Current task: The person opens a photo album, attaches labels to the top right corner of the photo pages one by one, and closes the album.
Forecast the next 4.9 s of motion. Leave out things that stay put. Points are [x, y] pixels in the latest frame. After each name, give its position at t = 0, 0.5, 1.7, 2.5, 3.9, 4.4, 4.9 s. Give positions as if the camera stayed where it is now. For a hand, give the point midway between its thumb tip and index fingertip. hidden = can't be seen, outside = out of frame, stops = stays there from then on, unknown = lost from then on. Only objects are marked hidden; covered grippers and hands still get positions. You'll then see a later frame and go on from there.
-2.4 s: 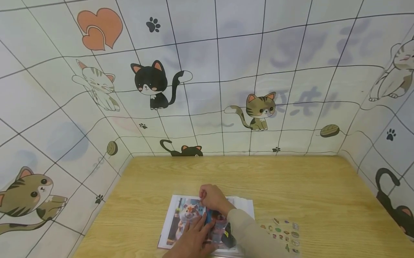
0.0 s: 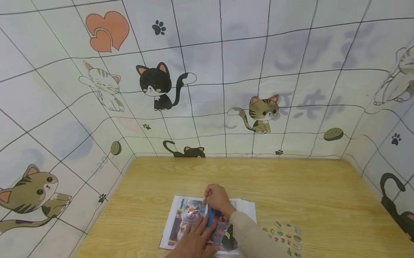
left hand: [221, 234] [221, 234] [221, 235] [225, 233] outside outside outside
right hand: [208, 200] [207, 198] [230, 196] [264, 207] [285, 229] stops

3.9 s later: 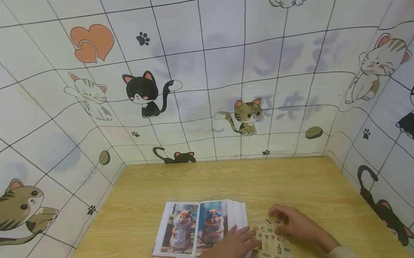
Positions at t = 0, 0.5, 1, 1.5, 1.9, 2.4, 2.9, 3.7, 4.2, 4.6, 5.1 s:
right hand: [273, 225] [273, 223] [274, 224] [273, 224] [273, 222] [272, 221] [271, 221] [273, 217] [276, 215] [278, 211] [275, 209]

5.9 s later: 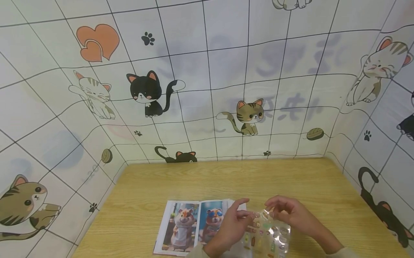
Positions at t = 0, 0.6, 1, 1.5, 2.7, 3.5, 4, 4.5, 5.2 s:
clear sticker sheet: [267, 234] [264, 236] [261, 237] [260, 237] [260, 236] [264, 233] [266, 234] [270, 237] [273, 240]
right hand: [271, 211] [266, 215] [266, 217] [267, 218] [270, 219] [274, 216] stops

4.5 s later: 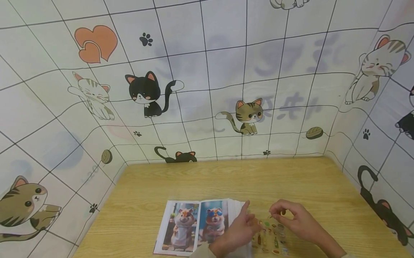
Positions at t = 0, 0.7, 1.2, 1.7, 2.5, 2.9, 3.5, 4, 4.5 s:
small brown sticker: [270, 216] [270, 216] [270, 214] [265, 211] [257, 210] [245, 209] [231, 206] [226, 204] [226, 203]
left hand: [258, 212] [260, 213] [255, 213] [247, 217] [233, 225] [234, 232] stops
right hand: [274, 215] [275, 215] [273, 212] [269, 209] [261, 208] [249, 207] [235, 203] [228, 201] [228, 201]

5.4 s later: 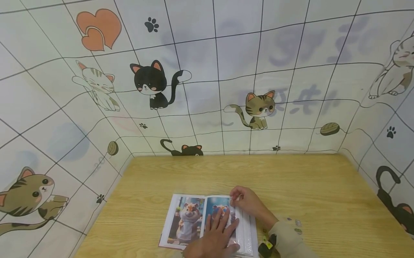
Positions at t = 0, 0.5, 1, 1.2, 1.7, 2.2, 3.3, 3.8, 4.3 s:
right hand: [234, 200] [233, 200] [234, 200] [234, 200] [235, 197] [237, 195] [242, 204] [244, 215] [244, 216]

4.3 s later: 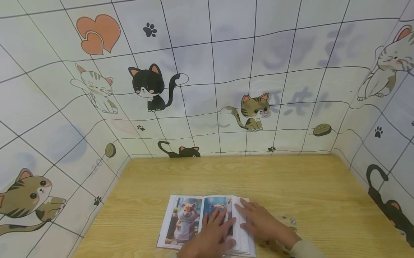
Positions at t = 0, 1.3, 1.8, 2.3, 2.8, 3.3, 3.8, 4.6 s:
white photo album: [204, 224] [204, 224] [203, 224] [203, 223] [204, 222] [206, 221] [208, 221] [212, 221]
left hand: [239, 229] [172, 206] [168, 204] [166, 200] [168, 195] [179, 194] [185, 189] [198, 181]

